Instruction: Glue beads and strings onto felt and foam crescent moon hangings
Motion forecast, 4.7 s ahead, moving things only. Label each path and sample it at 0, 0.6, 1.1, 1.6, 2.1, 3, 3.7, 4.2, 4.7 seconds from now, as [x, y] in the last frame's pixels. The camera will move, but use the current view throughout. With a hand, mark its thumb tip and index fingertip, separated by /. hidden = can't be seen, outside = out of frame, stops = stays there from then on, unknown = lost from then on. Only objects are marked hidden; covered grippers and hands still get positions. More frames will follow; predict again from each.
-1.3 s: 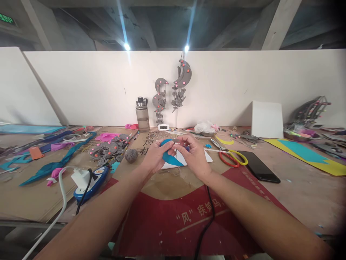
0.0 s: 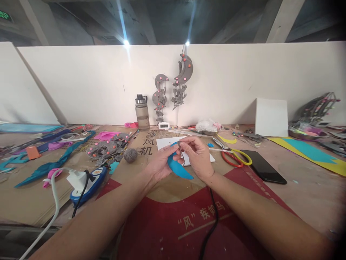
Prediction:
blue foam crescent moon: [174, 165] [173, 162] [173, 161] [173, 162] [173, 162] [162, 155] stops
short gray yarn string: [180, 150] [178, 143] [178, 143] [178, 143] [178, 143] [167, 142] stops
left hand: [180, 144]/[178, 153] [177, 142]/[176, 151] [178, 143]/[177, 151] [179, 143]/[176, 151] [178, 143]/[177, 151] [169, 137]/[166, 143] [165, 141]/[163, 145] stops
right hand: [181, 143]/[182, 143] [180, 144]/[179, 139] [183, 142]/[180, 142] [182, 142]/[181, 142] [181, 143]/[181, 143] [188, 153]/[190, 153] [188, 152]/[189, 149] [187, 149]/[189, 149] [186, 149]/[189, 149]

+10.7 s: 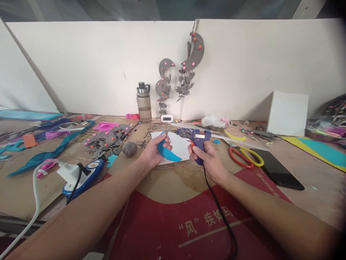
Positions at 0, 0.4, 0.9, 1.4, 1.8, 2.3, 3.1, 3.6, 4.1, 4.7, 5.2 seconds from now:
dark blue hot glue gun: [197, 137] [198, 137] [199, 136] [198, 137] [198, 137] [197, 138] [193, 144] [198, 136] stops
short gray yarn string: [168, 137] [168, 138] [169, 138] [168, 138] [168, 137] [166, 137] [172, 138] [175, 138] [169, 148] [173, 141] [172, 138]
left hand: [167, 133]/[166, 137] [167, 133]/[166, 139] [167, 134]/[167, 139] [168, 133]/[167, 139] [167, 133]/[166, 138] [165, 132]/[164, 137] [174, 132]/[170, 139] [178, 134]/[175, 141] [165, 136]/[164, 143] [172, 141]/[169, 148] [170, 139]/[168, 147]
right hand: [193, 146]/[196, 146] [194, 146]/[197, 146] [194, 146]/[197, 146] [193, 147]/[196, 147] [193, 147]/[195, 148] [191, 144]/[193, 147] [191, 146]/[200, 147] [186, 134]/[188, 148] [184, 141]/[186, 154] [182, 145]/[181, 143] [182, 138]/[180, 137]

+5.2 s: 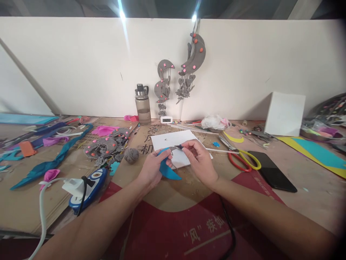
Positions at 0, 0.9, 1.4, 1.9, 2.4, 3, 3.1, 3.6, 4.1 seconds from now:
blue foam crescent moon: [165, 169] [166, 168] [167, 168] [161, 152] [161, 153] [162, 153] [162, 153] [163, 156] [162, 153]
short gray yarn string: [174, 148] [174, 149] [175, 150] [173, 160] stops
right hand: [184, 148]/[182, 146] [179, 150]/[177, 148] [179, 150]/[178, 149] [176, 150]/[177, 152] [176, 150]/[177, 151] [176, 150]/[177, 152] [176, 151]/[177, 152] [176, 156]/[178, 158] [177, 152]/[178, 155]

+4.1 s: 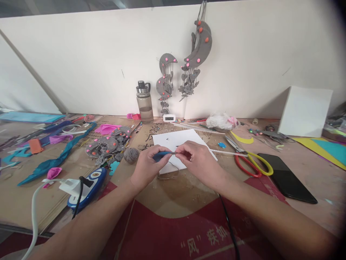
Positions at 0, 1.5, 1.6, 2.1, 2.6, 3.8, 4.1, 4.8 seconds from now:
blue foam crescent moon: [161, 155] [166, 174] [166, 173] [161, 162] [167, 165] [170, 146] [169, 142] [162, 139]
short gray yarn string: [173, 164] [174, 154] [173, 154] [173, 152] [161, 146] [166, 157] [176, 146] [175, 136]
left hand: [171, 155]/[170, 155] [172, 153]/[171, 163] [172, 153]/[171, 164] [169, 154]/[168, 153] [168, 166]/[177, 164] [170, 154]/[166, 143] [164, 145]/[169, 160] [170, 154]/[166, 157]
right hand: [177, 155]/[178, 157] [174, 156]/[178, 158] [177, 154]/[180, 160] [184, 151]/[181, 159] [175, 151]/[186, 166] [180, 152]/[179, 153] [181, 155]/[180, 158] [180, 154]/[173, 156]

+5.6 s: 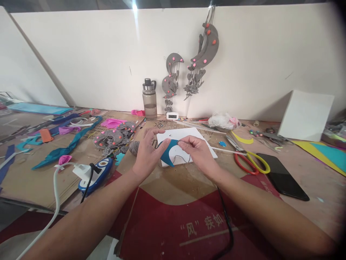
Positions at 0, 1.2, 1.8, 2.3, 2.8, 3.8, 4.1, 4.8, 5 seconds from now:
blue foam crescent moon: [166, 152] [160, 134] [153, 133] [164, 136] [155, 131] [152, 127] [157, 130] [157, 130] [153, 129]
short gray yarn string: [179, 157] [175, 157] [174, 156] [176, 156] [175, 147] [171, 152] [173, 156] [179, 156] [174, 154]
left hand: [166, 139]/[164, 133] [171, 139]/[167, 144] [165, 137]/[165, 142] [175, 144]/[173, 145] [171, 140]/[170, 144] [168, 138]/[163, 144] [171, 140]/[167, 144] [169, 141]/[163, 146] [167, 138]/[160, 144]
right hand: [178, 142]/[179, 146] [175, 146]/[175, 148] [175, 149]/[174, 147] [179, 143]/[179, 144] [178, 147]/[176, 139] [183, 152]/[178, 141] [173, 151]/[174, 137] [180, 147]/[176, 148] [177, 150]/[174, 151]

